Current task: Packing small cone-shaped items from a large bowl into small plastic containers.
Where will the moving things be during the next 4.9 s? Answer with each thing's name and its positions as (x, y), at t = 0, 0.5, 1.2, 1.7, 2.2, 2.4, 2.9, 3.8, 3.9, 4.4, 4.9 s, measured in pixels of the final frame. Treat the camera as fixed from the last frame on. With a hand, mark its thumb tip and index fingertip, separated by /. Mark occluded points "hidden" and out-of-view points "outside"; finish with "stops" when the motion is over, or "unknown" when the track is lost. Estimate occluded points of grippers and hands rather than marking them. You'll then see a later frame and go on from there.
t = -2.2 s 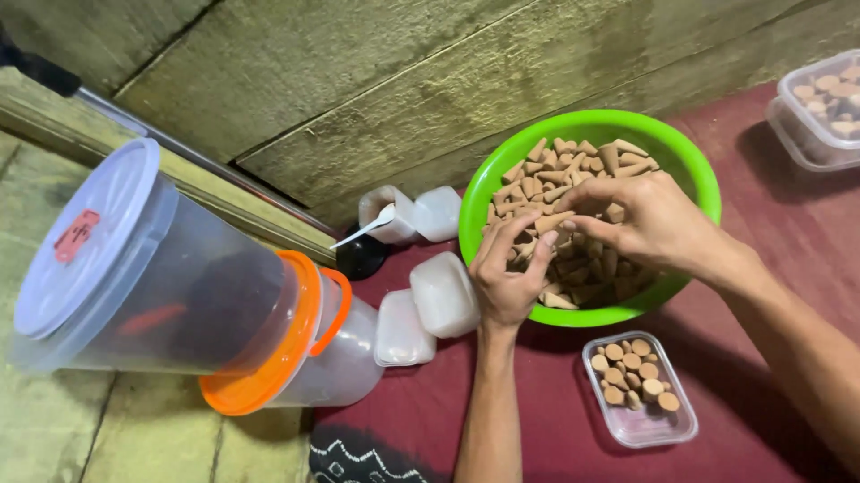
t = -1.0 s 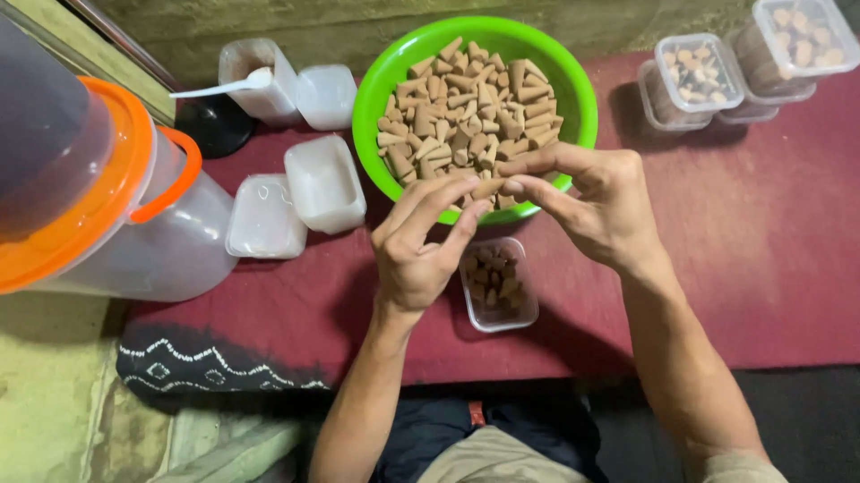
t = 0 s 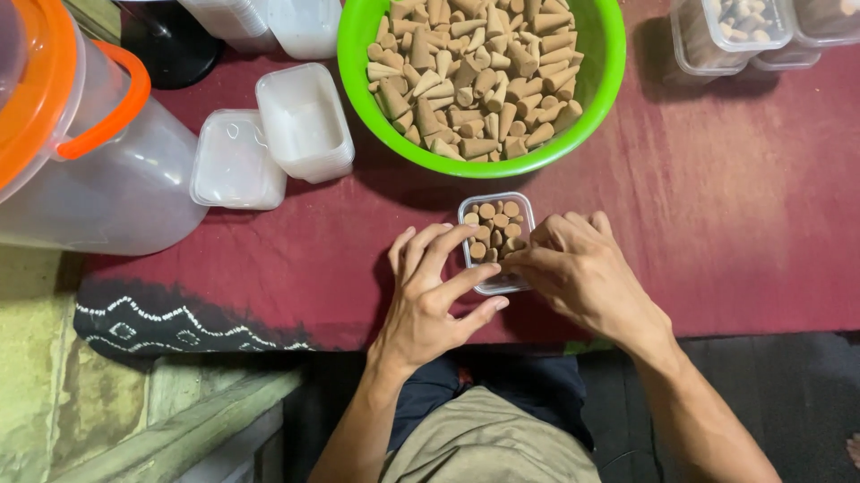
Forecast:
left hand: (502, 298)/(498, 269) (512, 301)/(498, 274) (513, 303)/(495, 277) (515, 304)/(497, 276) (513, 305)/(495, 275) (515, 305)/(495, 273) (508, 311)/(490, 275) (452, 279)/(431, 235) (450, 251)/(431, 208) (459, 105)/(449, 75) (466, 93)/(461, 74)
right hand: (522, 262)/(523, 266) (520, 267)/(523, 265) (518, 270)/(512, 266) (514, 273)/(514, 266) (516, 275)/(508, 264) (516, 275)/(508, 263) (532, 263)/(525, 248) (576, 236)/(577, 205) (581, 214)/(591, 180) (526, 109)/(524, 86) (495, 90)/(494, 64)

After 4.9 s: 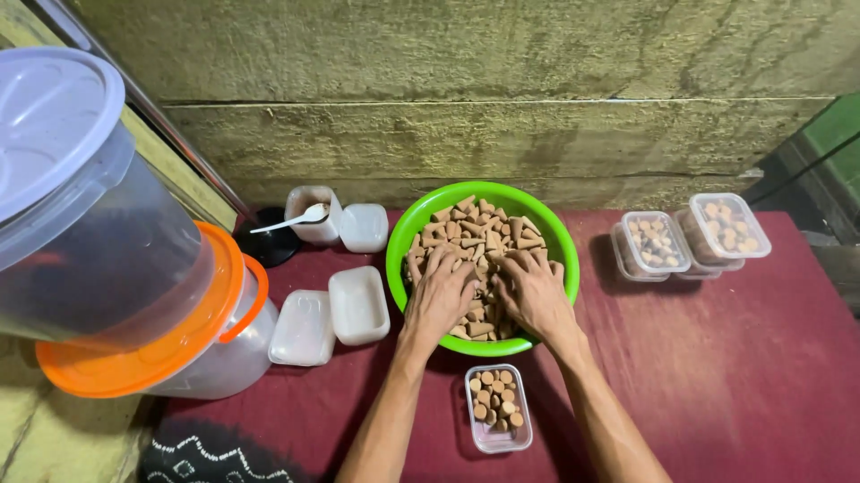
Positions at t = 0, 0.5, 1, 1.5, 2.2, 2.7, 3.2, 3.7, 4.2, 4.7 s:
tan incense cone: hidden hidden hidden hidden (502, 311) (506, 364) (500, 402) (491, 422) stops
left hand: (475, 285)/(471, 271) (466, 266)/(457, 254) (456, 264)/(456, 251) (456, 263)/(456, 250) (498, 321)/(496, 304) (499, 373)/(496, 355) (489, 411)/(487, 395) (487, 426)/(491, 414) (491, 430)/(486, 423) (493, 434)/(492, 422)
right hand: (494, 283)/(494, 264) (482, 238)/(486, 227) (485, 222)/(485, 216) (484, 232)/(485, 215) (509, 313)/(505, 300) (519, 362)/(518, 348) (512, 405)/(511, 396) (522, 415)/(521, 406) (521, 415)/(519, 408) (514, 417)/(513, 407)

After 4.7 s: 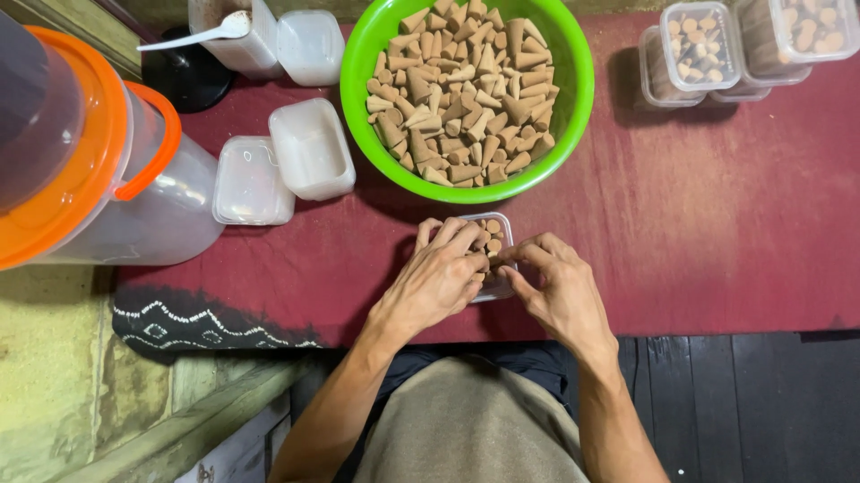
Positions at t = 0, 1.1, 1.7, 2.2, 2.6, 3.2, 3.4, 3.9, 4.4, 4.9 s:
left hand: (476, 288)/(475, 278) (475, 287)/(472, 274) (467, 289)/(490, 217) (455, 290)/(474, 229) (444, 278)/(457, 264) (451, 268)/(459, 260) (452, 267)/(459, 259) (472, 296)/(463, 283) (488, 327)/(473, 291) (485, 324)/(471, 280)
right hand: (500, 272)/(500, 261) (499, 273)/(498, 261) (494, 283)/(492, 275) (486, 288)/(488, 283) (473, 293)/(489, 275) (472, 287)/(489, 277) (479, 287)/(491, 278) (494, 300)/(511, 295) (505, 300)/(503, 295) (505, 303)/(490, 291)

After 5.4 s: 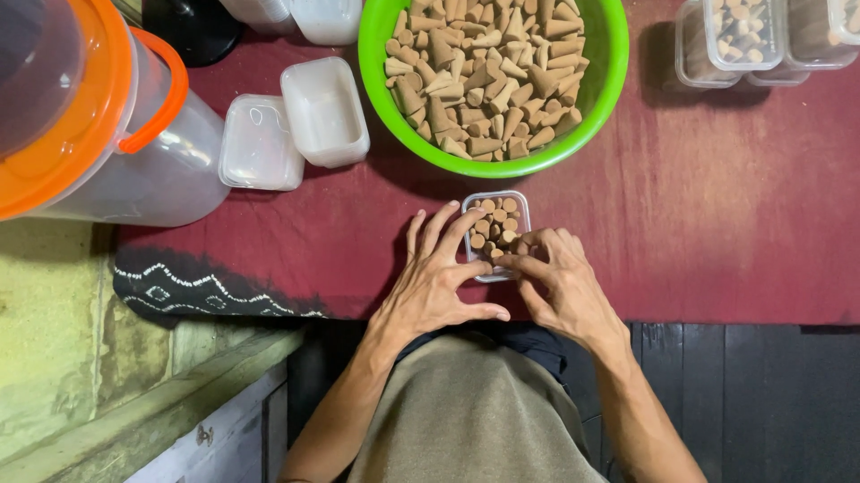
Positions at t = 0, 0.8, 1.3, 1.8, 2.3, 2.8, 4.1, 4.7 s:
right hand: (517, 280)/(504, 270) (522, 274)/(509, 260) (509, 270)/(518, 263) (506, 272)/(503, 262) (508, 272)/(505, 259) (512, 270)/(509, 253) (510, 264)/(508, 263) (507, 281)/(521, 279)

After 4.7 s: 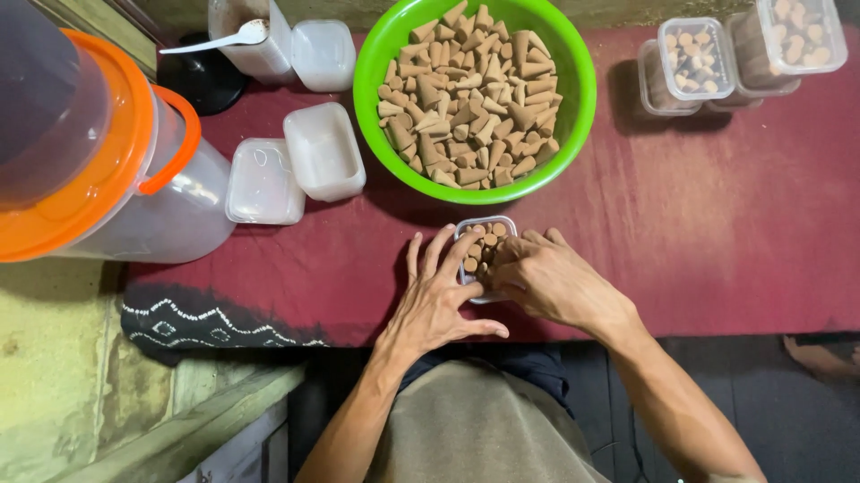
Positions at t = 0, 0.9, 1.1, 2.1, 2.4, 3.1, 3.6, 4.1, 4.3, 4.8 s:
left hand: (509, 334)/(479, 294) (501, 329)/(483, 278) (501, 328)/(482, 281) (503, 336)/(487, 287) (504, 336)/(488, 289) (506, 339)/(489, 288) (495, 316)/(481, 261) (451, 133)/(448, 126) (458, 146)/(450, 140) (442, 142)/(450, 132)
right hand: (501, 300)/(513, 296) (509, 287)/(508, 284) (507, 289)/(509, 284) (521, 291)/(511, 283) (512, 292)/(512, 292) (514, 281)/(507, 277) (517, 263)/(510, 248) (493, 152)/(488, 139) (501, 140)/(502, 124) (506, 110)/(510, 111)

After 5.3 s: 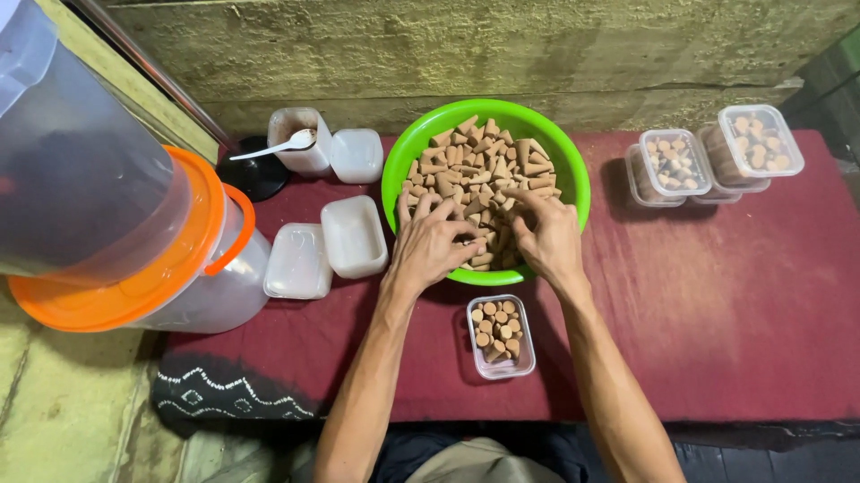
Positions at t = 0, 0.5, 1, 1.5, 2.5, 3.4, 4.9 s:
tan incense cone: hidden hidden hidden (517, 230) (498, 351) (493, 354) hidden
left hand: (481, 244)/(473, 239) (470, 235)/(467, 226) (473, 233)/(472, 218) (487, 251)/(485, 234) (473, 354)/(474, 343) (480, 349)/(478, 340) (479, 352)/(483, 347)
right hand: (514, 219)/(505, 196) (510, 236)/(508, 230) (503, 238)/(506, 224) (516, 237)/(525, 205) (515, 349)/(515, 346) (507, 357)/(508, 349) (507, 364)/(509, 357)

